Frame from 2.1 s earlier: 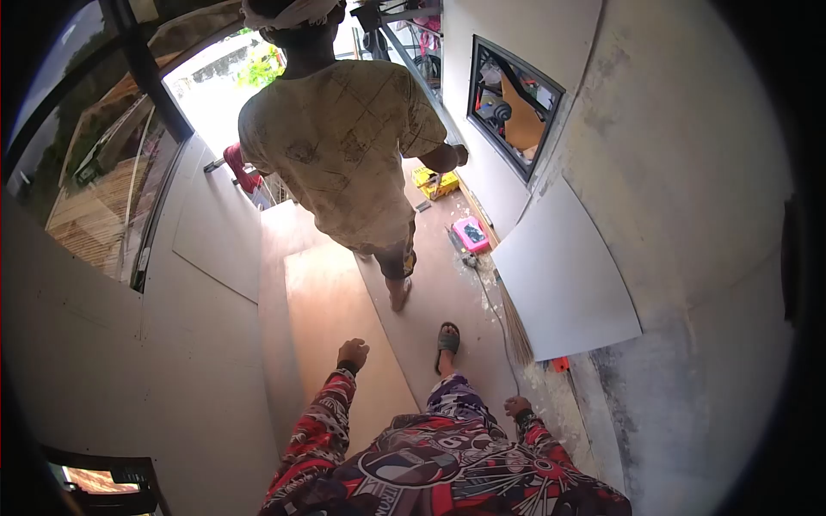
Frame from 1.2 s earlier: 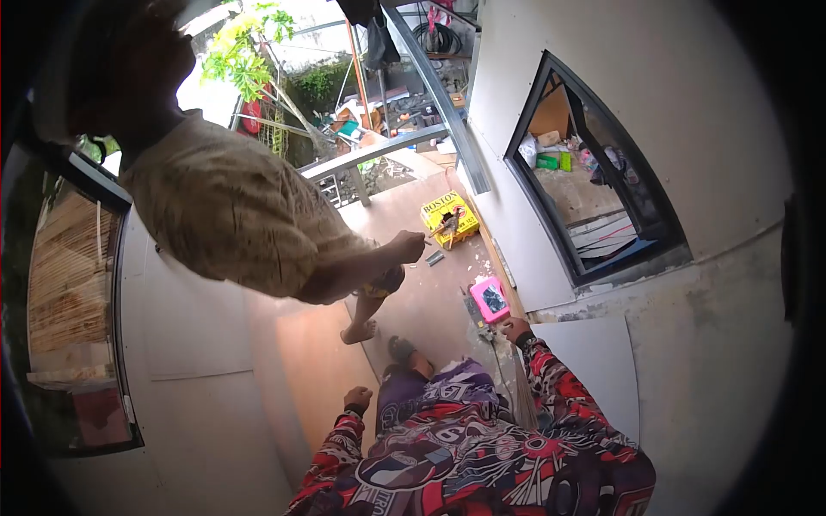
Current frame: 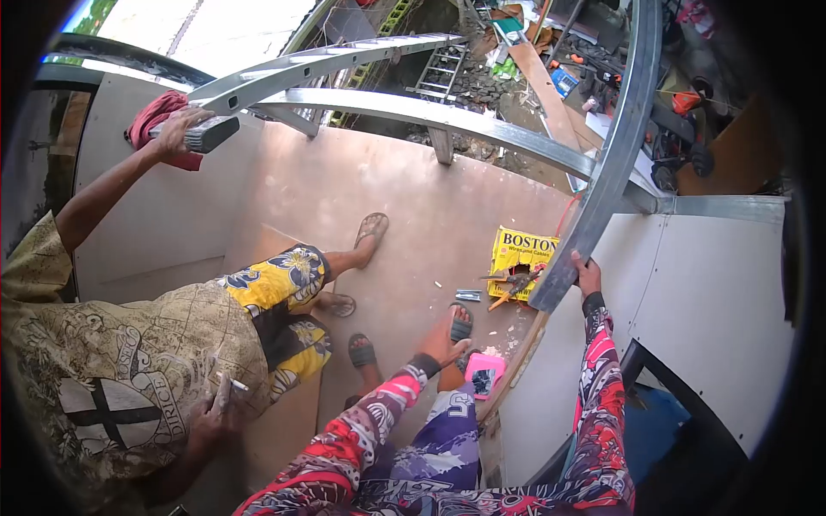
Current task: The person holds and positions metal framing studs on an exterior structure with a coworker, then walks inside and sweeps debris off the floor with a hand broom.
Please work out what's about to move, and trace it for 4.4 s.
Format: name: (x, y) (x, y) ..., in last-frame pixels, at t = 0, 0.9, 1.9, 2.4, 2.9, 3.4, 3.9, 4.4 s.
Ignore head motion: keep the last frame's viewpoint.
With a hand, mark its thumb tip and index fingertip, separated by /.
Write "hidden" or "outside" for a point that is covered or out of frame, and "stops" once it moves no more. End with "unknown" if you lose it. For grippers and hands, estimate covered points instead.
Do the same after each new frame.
long galvanized metal beam: (639, 88) outside outside outside (339, 11) (340, 8) outside outside
left hand: (469, 344)/(450, 308) (349, 164)/(323, 141) (296, 121)/(266, 120) (295, 122)/(267, 124) (295, 122)/(266, 124) (294, 122)/(262, 123) (293, 122)/(259, 124) (285, 124)/(261, 124)
right hand: (574, 252)/(571, 254) (508, 152)/(527, 128) (507, 155)/(538, 145) stops

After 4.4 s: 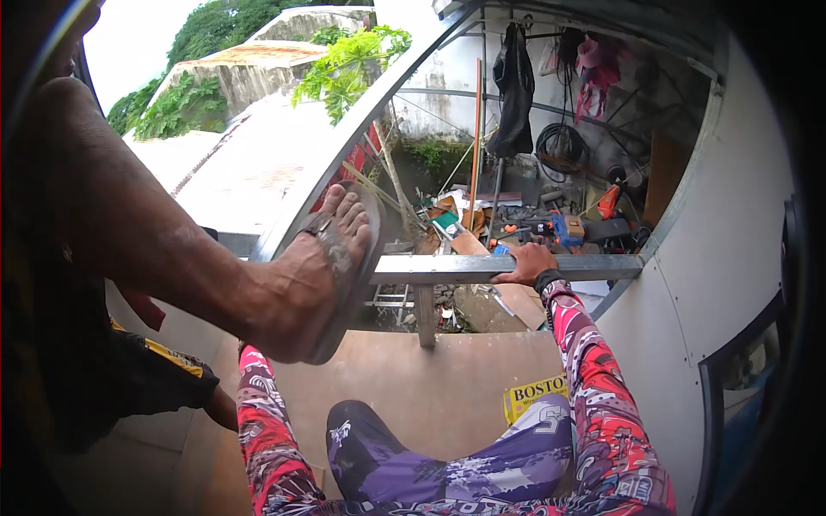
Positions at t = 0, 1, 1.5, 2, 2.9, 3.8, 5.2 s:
long galvanized metal beam: (329, 152) (349, 136) (359, 128) (351, 134) (288, 224) stops

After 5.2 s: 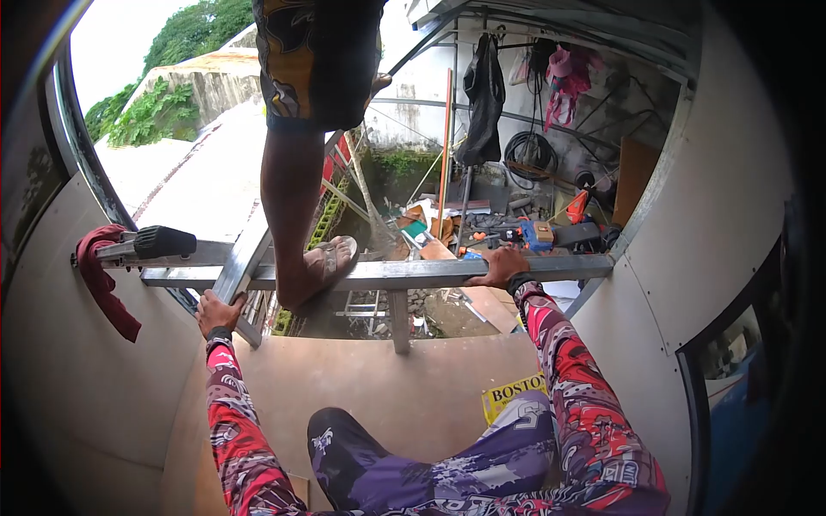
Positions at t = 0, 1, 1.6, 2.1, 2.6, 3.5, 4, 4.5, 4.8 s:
long galvanized metal beam: (261, 230) (261, 221) (262, 221) (265, 215) (283, 184) (302, 162) (298, 168) (300, 166) (285, 185)

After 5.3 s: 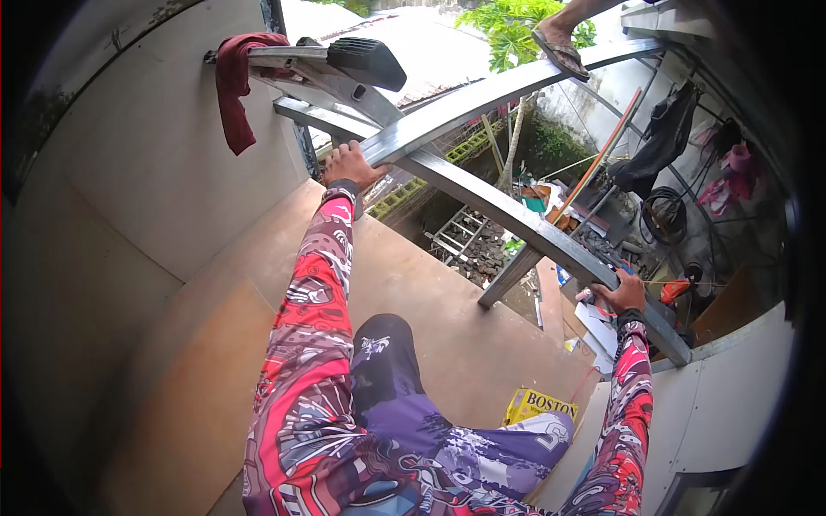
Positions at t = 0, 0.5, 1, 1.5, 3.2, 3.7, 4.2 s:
long galvanized metal beam: (475, 99) (486, 94) (495, 89) (482, 92) hidden (500, 93) (479, 96)

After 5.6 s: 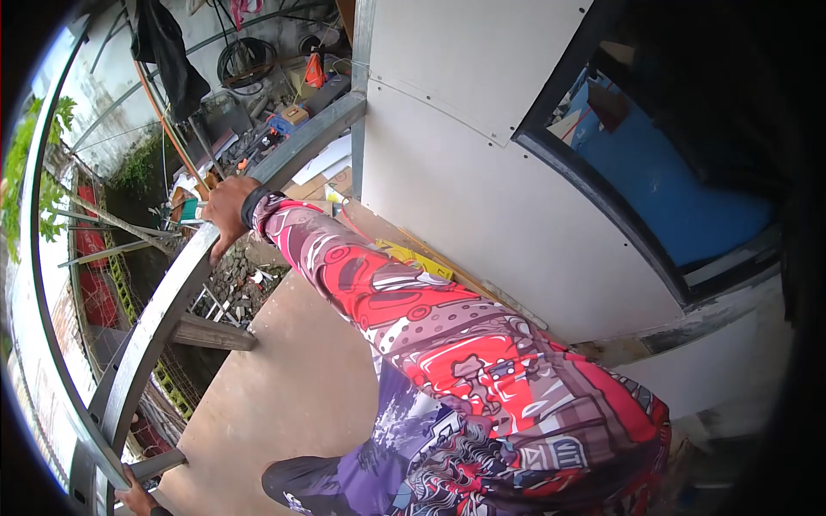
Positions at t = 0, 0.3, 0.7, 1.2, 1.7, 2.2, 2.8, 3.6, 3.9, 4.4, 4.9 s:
long galvanized metal beam: (32, 297) (36, 288) (35, 286) (37, 293) (40, 306) (39, 310) (34, 298) (32, 314) (33, 309) (34, 318) (35, 319)

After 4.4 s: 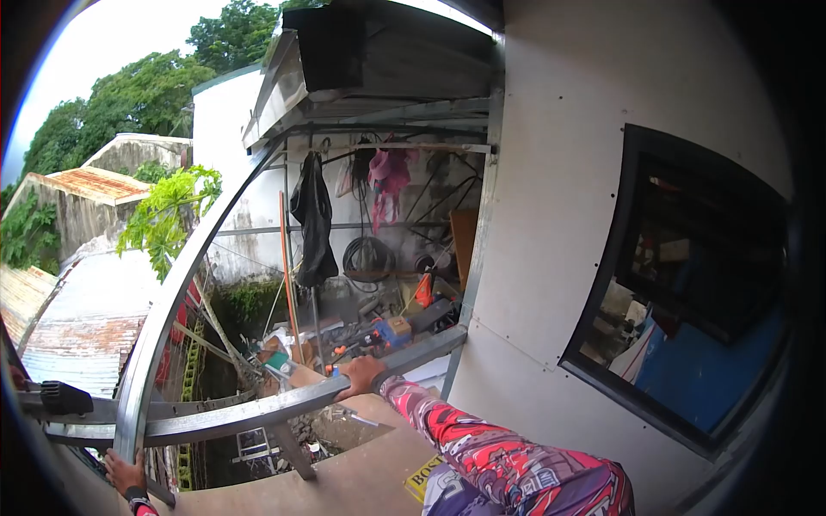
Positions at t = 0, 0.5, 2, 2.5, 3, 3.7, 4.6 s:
long galvanized metal beam: (155, 316) (157, 318) hidden hidden (181, 283) (157, 316) (155, 325)

